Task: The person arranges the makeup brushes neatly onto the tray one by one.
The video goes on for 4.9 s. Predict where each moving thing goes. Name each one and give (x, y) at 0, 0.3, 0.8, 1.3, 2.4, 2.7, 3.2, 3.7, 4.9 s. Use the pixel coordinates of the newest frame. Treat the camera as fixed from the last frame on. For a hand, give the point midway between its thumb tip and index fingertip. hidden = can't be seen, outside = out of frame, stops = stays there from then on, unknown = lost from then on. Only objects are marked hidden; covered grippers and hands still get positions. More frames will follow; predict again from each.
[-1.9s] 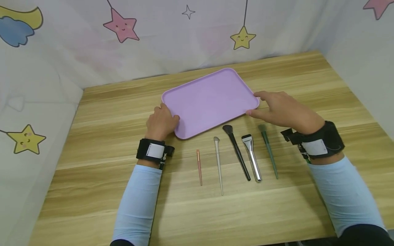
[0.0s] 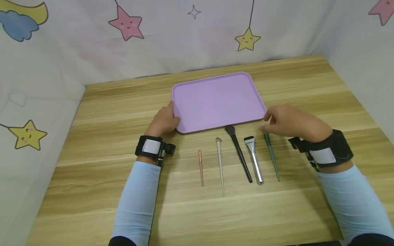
green makeup brush: (271, 151) (271, 151) (271, 151) (268, 148) (261, 119) (259, 113) (255, 109) (253, 104) (251, 101)
right hand: (258, 126) (262, 133) (265, 146) (266, 149) (256, 122) (254, 114) (250, 107) (248, 104) (246, 102)

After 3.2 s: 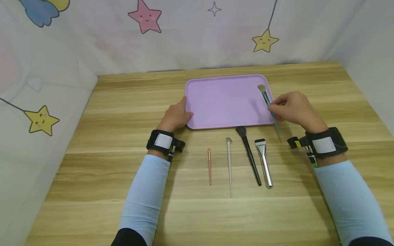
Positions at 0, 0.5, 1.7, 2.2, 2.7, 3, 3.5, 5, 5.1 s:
green makeup brush: (271, 111) (268, 106) (266, 103) stops
right hand: (265, 108) (263, 106) (260, 104) (263, 105) (260, 109) (259, 113) (256, 118) (257, 135) (257, 136)

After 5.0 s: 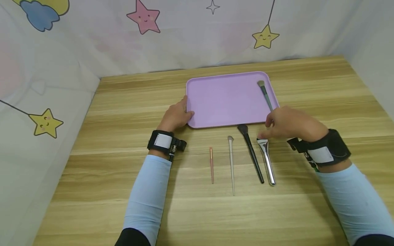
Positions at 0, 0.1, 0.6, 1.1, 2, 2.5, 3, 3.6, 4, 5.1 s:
silver flat makeup brush: (267, 161) (267, 161) (267, 161) (267, 161) (270, 144) (267, 133) (259, 119) (256, 115) (257, 113) (254, 109)
right hand: (258, 133) (258, 134) (260, 143) (260, 146) (262, 142) (257, 132) (251, 120) (251, 117) (251, 114) (248, 110)

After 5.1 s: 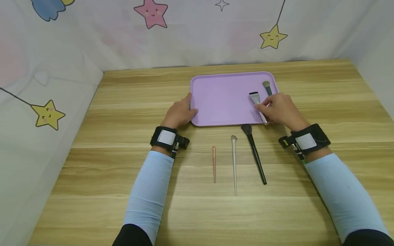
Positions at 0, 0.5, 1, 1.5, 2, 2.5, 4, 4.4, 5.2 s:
right hand: (254, 110) (253, 108) (252, 107) (253, 109) (253, 108) (253, 109) (251, 125) (251, 133) (251, 145)

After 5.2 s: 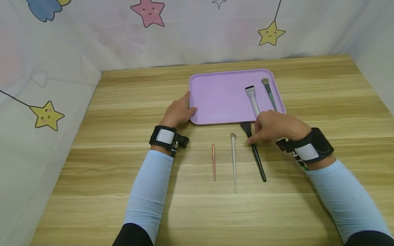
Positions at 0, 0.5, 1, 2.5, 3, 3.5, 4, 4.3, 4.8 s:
black makeup brush: (255, 151) (256, 151) (257, 146) (248, 129) (246, 124) (246, 120) (243, 116) (243, 114) (244, 112)
right hand: (250, 142) (249, 144) (248, 142) (239, 126) (239, 122) (239, 117) (237, 113) (238, 111) (238, 110)

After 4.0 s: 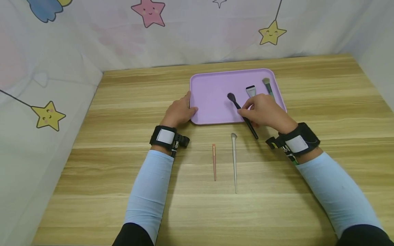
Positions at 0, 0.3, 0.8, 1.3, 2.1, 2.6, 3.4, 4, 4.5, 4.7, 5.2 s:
black makeup brush: (244, 115) (244, 114) (244, 112) (243, 110) (241, 107) (239, 104) (235, 101) stops
right hand: (237, 113) (238, 111) (238, 110) (237, 108) (235, 103) (233, 102) (238, 112) (235, 111) (238, 115) (237, 118) (236, 121)

